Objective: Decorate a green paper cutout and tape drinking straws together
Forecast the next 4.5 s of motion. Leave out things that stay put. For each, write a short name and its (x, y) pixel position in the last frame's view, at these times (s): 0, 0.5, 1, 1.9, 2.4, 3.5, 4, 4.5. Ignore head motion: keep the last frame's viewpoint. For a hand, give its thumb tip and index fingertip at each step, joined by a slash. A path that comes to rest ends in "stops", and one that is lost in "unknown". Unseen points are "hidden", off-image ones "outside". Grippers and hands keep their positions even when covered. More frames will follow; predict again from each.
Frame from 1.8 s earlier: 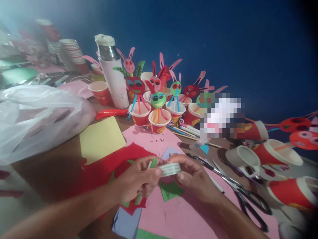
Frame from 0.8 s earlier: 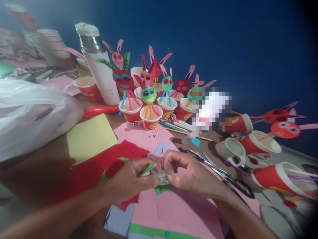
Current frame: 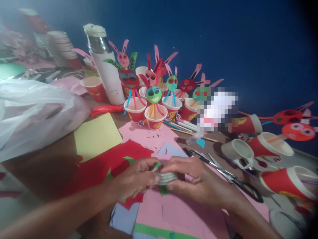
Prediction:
left hand: (161, 179)/(159, 178) (156, 180)/(156, 180) (155, 179)/(154, 176) (155, 178)/(155, 177) (158, 183)/(159, 177) (157, 187)/(164, 177) (156, 186)/(162, 177) (156, 189)/(163, 178)
right hand: (167, 187)/(158, 180) (165, 186)/(158, 181) (165, 183)/(156, 176) (164, 183)/(155, 177) (163, 180)/(155, 177) (165, 181)/(157, 179) (163, 181)/(160, 183) (163, 183)/(157, 182)

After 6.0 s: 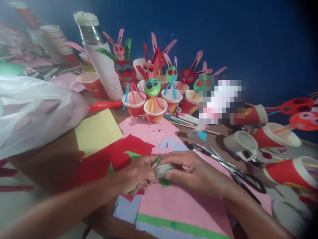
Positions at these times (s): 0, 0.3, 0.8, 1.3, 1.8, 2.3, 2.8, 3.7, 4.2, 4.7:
roll of clear tape: (163, 171) (164, 170) (164, 170) (167, 162) (168, 165) (167, 169) (168, 163) (167, 167) stops
green and white straw bundle: (150, 170) (150, 170) (149, 171) (144, 167) (147, 168) (148, 169) (146, 165) (149, 166) stops
left hand: (153, 181)/(161, 173) (161, 180)/(163, 170) (155, 180)/(161, 172) (159, 166)/(157, 163) (161, 170)/(156, 167) (162, 172)/(157, 172) (158, 159)/(161, 160) (165, 170)/(162, 170) (164, 168)/(161, 169) (165, 167)/(161, 169)
right hand: (164, 174)/(157, 175) (164, 174)/(157, 175) (165, 174)/(159, 175) (177, 164)/(167, 158) (171, 170)/(163, 166) (165, 175)/(158, 170) (173, 168)/(166, 163) (174, 170)/(167, 168) (177, 170)/(167, 170) (175, 166)/(171, 169)

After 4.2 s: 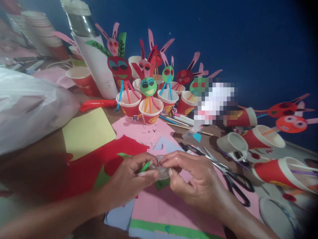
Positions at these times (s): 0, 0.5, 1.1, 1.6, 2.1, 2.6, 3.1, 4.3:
left hand: (159, 172)/(156, 173) (160, 171)/(156, 173) (158, 170)/(155, 171) (159, 167)/(155, 169) (158, 165)/(156, 168) (158, 161)/(154, 167) (157, 160)/(152, 167) (159, 166)/(155, 169)
right hand: (172, 174)/(162, 175) (171, 170)/(166, 173) (172, 169)/(165, 171) (171, 169)/(165, 168) (171, 169)/(164, 168) (169, 171)/(161, 164) (169, 171)/(161, 165) (171, 165)/(168, 169)

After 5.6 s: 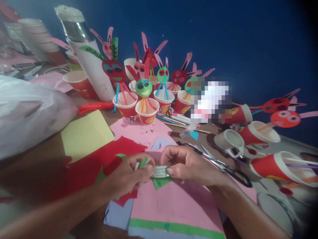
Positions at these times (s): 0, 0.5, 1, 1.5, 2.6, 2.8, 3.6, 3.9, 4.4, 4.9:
roll of clear tape: (160, 171) (158, 161) (153, 156) (156, 161) (156, 168) (155, 169) (155, 172) (154, 172) (159, 159) (157, 154)
green and white straw bundle: (139, 167) (135, 168) (134, 163) (139, 168) (139, 166) (141, 167) (139, 171) (139, 171) (134, 170) (130, 166)
left hand: (156, 165)/(153, 170) (150, 158)/(149, 165) (147, 162)/(146, 162) (150, 169)/(149, 165) (151, 170)/(149, 174) (151, 175)/(151, 174) (149, 175)/(150, 176) (150, 176)/(149, 176) (144, 161)/(149, 161) (147, 161)/(150, 157)
right hand: (167, 173)/(165, 169) (165, 160)/(161, 157) (160, 168)/(158, 148) (169, 161)/(160, 155) (158, 170)/(150, 162) (158, 172)/(150, 165) (158, 173)/(152, 166) (155, 175)/(150, 168) (160, 161)/(157, 156) (159, 157)/(159, 156)

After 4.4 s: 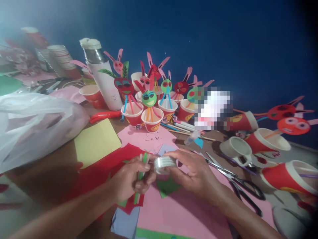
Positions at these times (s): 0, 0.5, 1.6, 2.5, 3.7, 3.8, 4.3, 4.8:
roll of clear tape: (165, 165) (163, 160) (163, 173) (163, 168) (165, 185) (164, 186) (164, 179) (166, 182)
green and white straw bundle: (141, 176) (137, 172) (145, 172) (144, 172) (150, 175) (149, 176) (147, 174) (150, 176)
left hand: (150, 167)/(155, 167) (153, 167)/(156, 163) (156, 175)/(156, 177) (160, 178)/(156, 179) (161, 188)/(157, 189) (162, 187)/(157, 189) (154, 184)/(156, 189) (160, 184)/(160, 187)
right hand: (166, 168)/(163, 162) (165, 164)/(165, 162) (171, 171)/(157, 162) (173, 172)/(164, 161) (175, 187)/(173, 182) (173, 188)/(173, 183) (171, 186)/(166, 177) (162, 189)/(159, 185)

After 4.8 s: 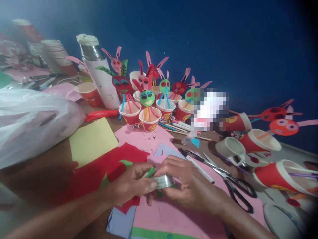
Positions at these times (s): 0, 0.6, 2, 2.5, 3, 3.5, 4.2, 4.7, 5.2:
roll of clear tape: (162, 182) (159, 182) (158, 182) (159, 180) (160, 176) (160, 178) (156, 180) stops
green and white straw bundle: (147, 175) (144, 178) (141, 179) (141, 179) (139, 178) (141, 176) (141, 176) stops
left hand: (157, 184)/(157, 186) (151, 187)/(156, 185) (151, 182)/(152, 183) (151, 181)/(154, 183) (149, 183)/(152, 185) (151, 182)/(154, 180) (147, 184)/(154, 182) (144, 183)/(152, 182) (145, 182)/(149, 184)
right hand: (159, 188)/(156, 184) (156, 186)/(152, 183) (155, 188)/(149, 184) (154, 183)/(149, 182) (159, 181)/(154, 179) (160, 182)/(153, 181) (150, 184)/(145, 188) (153, 181)/(147, 182) (154, 182)/(146, 183)

